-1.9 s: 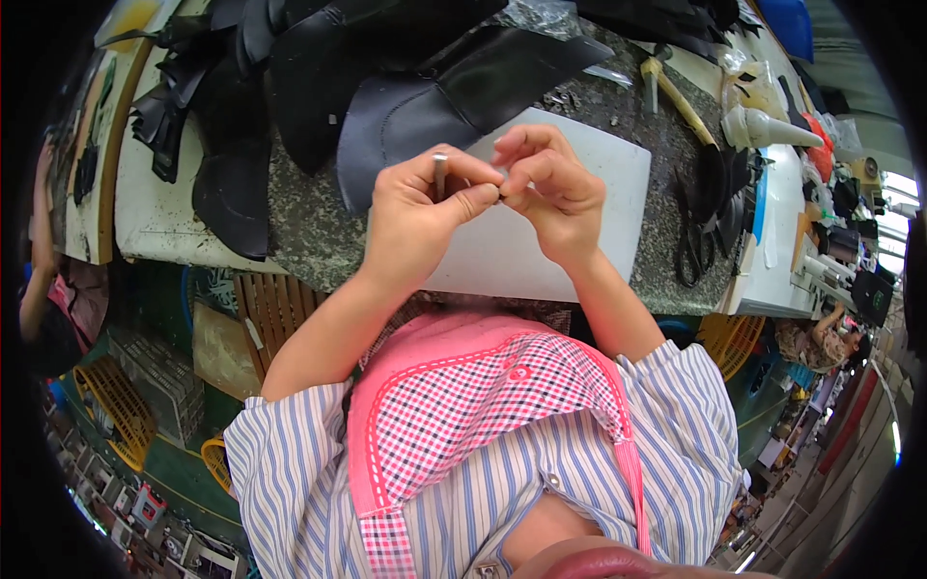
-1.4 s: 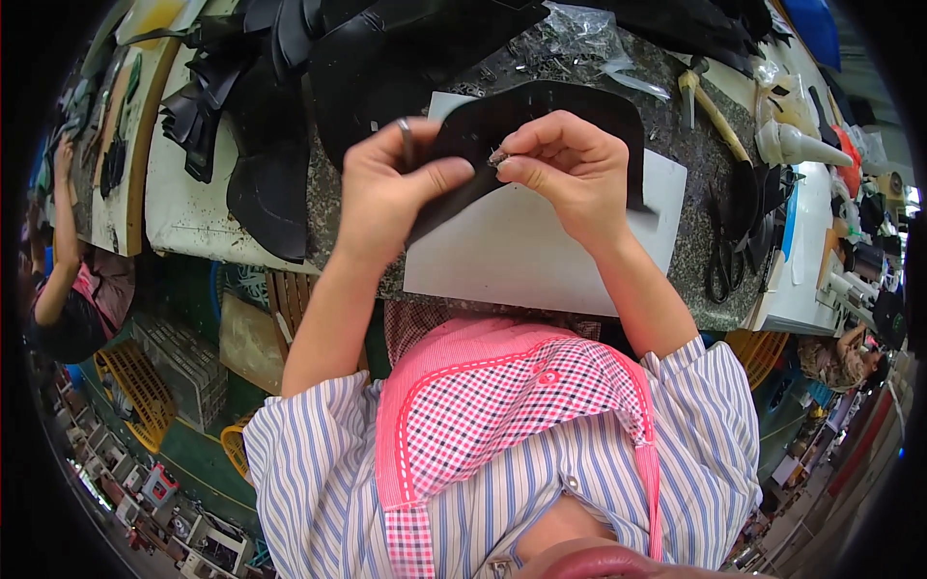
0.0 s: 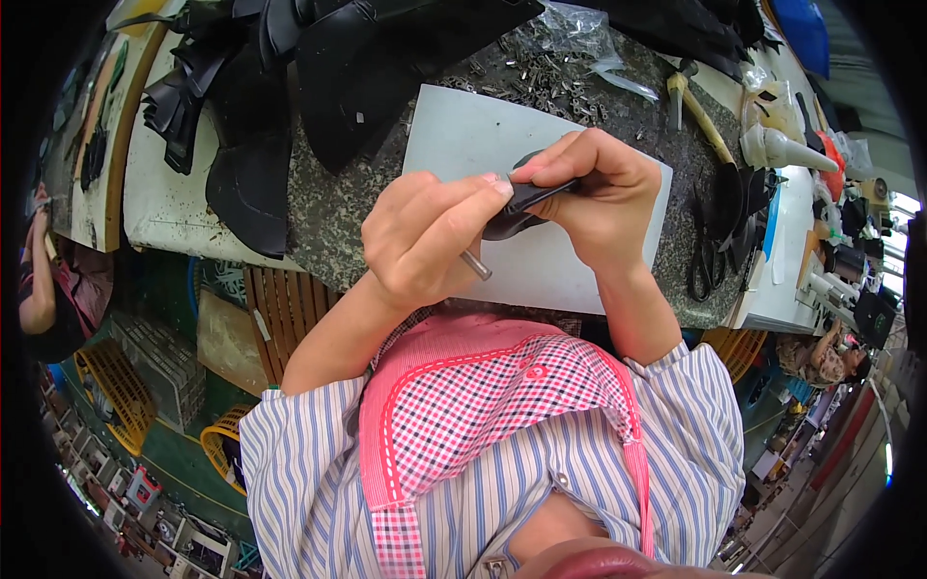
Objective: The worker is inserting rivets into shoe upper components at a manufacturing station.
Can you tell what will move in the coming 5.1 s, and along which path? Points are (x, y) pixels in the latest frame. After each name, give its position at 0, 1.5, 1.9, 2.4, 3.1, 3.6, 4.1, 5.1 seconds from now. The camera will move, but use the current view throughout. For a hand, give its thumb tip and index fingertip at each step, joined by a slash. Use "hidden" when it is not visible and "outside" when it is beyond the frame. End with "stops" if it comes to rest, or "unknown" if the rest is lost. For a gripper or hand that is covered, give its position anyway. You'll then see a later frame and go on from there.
thin metal rod tool: (475, 265) outside (400, 36) (531, 111) (533, 214) (538, 186) (510, 201) (445, 178)
black leather shoe upper: (380, 61) (365, 23) (546, 218) (546, 218) (546, 218) (546, 218) (546, 218) (533, 184)
small metal rivet: hidden hidden hidden hidden (603, 203) (576, 227) (565, 223) (509, 202)
left hand: (479, 198)/(501, 182) (397, 12)/outside (525, 186)/(536, 115) (549, 127)/(568, 100) (586, 213)/(593, 197) (572, 204)/(578, 213) (564, 227)/(572, 212) (504, 221)/(496, 183)
right hand: (518, 199)/(540, 183) (611, 105)/(616, 92) (583, 108)/(589, 98) (619, 116)/(626, 109) (603, 226)/(622, 205) (580, 242)/(594, 221) (555, 238)/(574, 223) (518, 211)/(527, 197)

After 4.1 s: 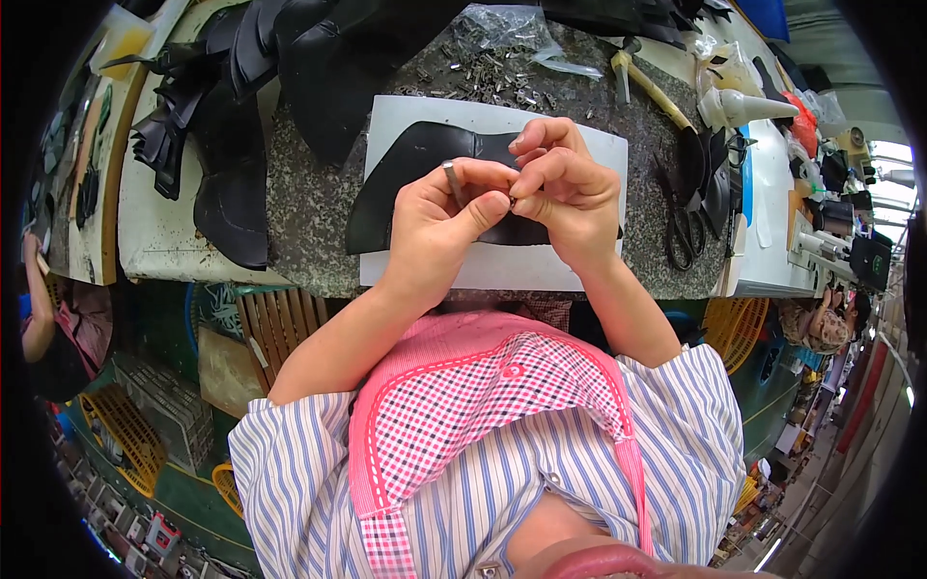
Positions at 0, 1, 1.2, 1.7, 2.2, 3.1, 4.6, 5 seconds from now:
thin metal rod tool: (455, 185) (397, 176) (403, 185) (442, 231) (450, 284) (439, 224) hidden (502, 107)
black leather shoe upper: (471, 185) (479, 169) (481, 170) (502, 198) (495, 216) (499, 201) hidden hidden
small metal rivet: (511, 198) (457, 188) (462, 192) hidden hidden hidden hidden hidden
left hand: (508, 200)/(517, 187) (455, 207)/(445, 175) (462, 209)/(451, 182) (460, 229)/(470, 203) (461, 223)/(461, 214) (492, 202)/(477, 182) (484, 161)/(477, 108) (518, 83)/(517, 63)
right hand: (505, 215)/(520, 197) (468, 196)/(474, 181) (470, 198)/(476, 183) (482, 233)/(487, 190) (489, 225)/(510, 209) (502, 203)/(537, 176) (507, 77)/(510, 71) (521, 46)/(526, 50)

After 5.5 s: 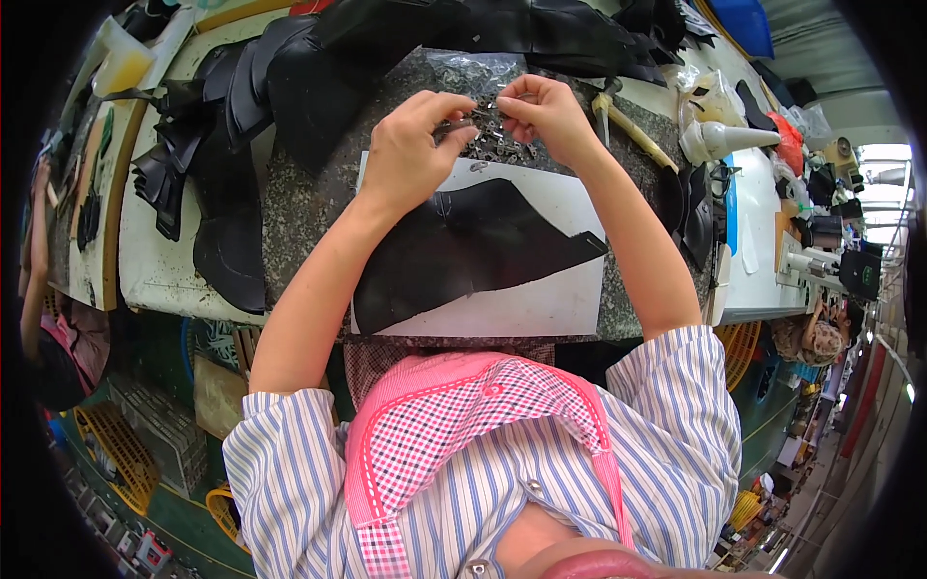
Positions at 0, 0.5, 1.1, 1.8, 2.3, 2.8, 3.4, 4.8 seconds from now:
thin metal rod tool: (452, 127) (471, 180) (447, 197) (443, 224) (405, 234) (365, 245) (368, 251) (412, 310)
black leather shoe upper: (466, 249) (466, 249) (466, 249) (466, 249) (466, 249) (436, 256) (444, 257) (471, 289)
small metal rivet: (498, 101) (498, 146) (481, 201) (499, 236) (466, 249) (418, 253) (422, 255) hidden
left hand: (470, 128)/(469, 111) (485, 165)/(487, 151) (477, 187)/(491, 192) (500, 262)/(497, 217) (456, 251)/(451, 229) (411, 263)/(395, 214) (413, 273)/(410, 242) (425, 281)/(429, 277)
right hand: (497, 102)/(502, 103) (502, 139)/(505, 132) (493, 204)/(485, 190) (509, 229)/(508, 218) (478, 243)/(477, 235) (430, 257)/(432, 245) (431, 261)/(436, 248) (467, 287)/(480, 282)

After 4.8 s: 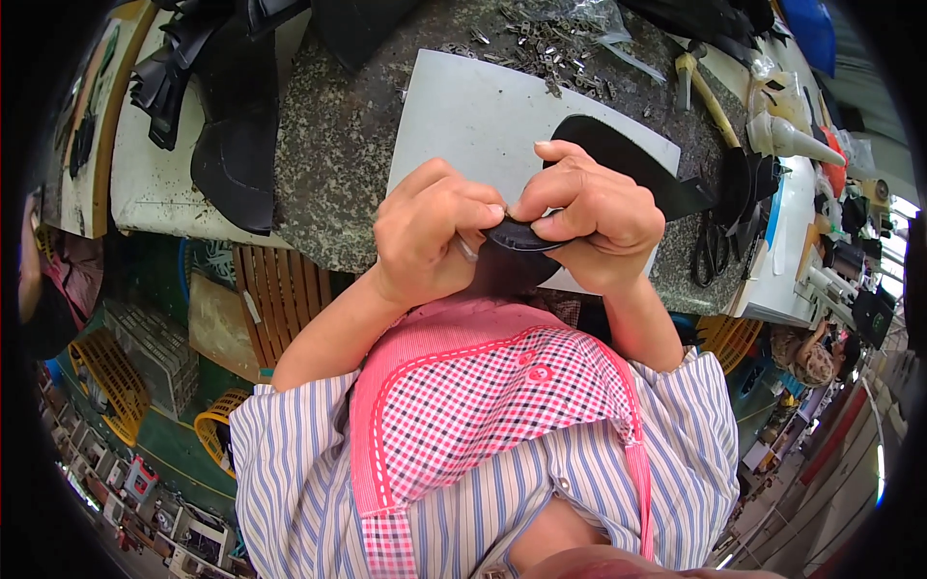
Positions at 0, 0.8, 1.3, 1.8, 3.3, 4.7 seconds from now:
thin metal rod tool: (463, 248) (304, 42) outside hidden (491, 181) (415, 183)
black leather shoe upper: (533, 232) outside hidden hidden hidden hidden
black leather shoe upper: (362, 23) (362, 23) outside (538, 205) (538, 205) (515, 186)
small metal rivet: hidden hidden (535, 99) (584, 102) (544, 227) (489, 190)
left hand: (481, 214)/(495, 212) outside outside (568, 143)/(566, 99) (535, 231)/(554, 194) (492, 209)/(485, 177)
right hand: (535, 231)/(558, 228) outside (547, 110)/(556, 87) (593, 115)/(593, 80) (538, 240)/(552, 225) (498, 199)/(508, 187)

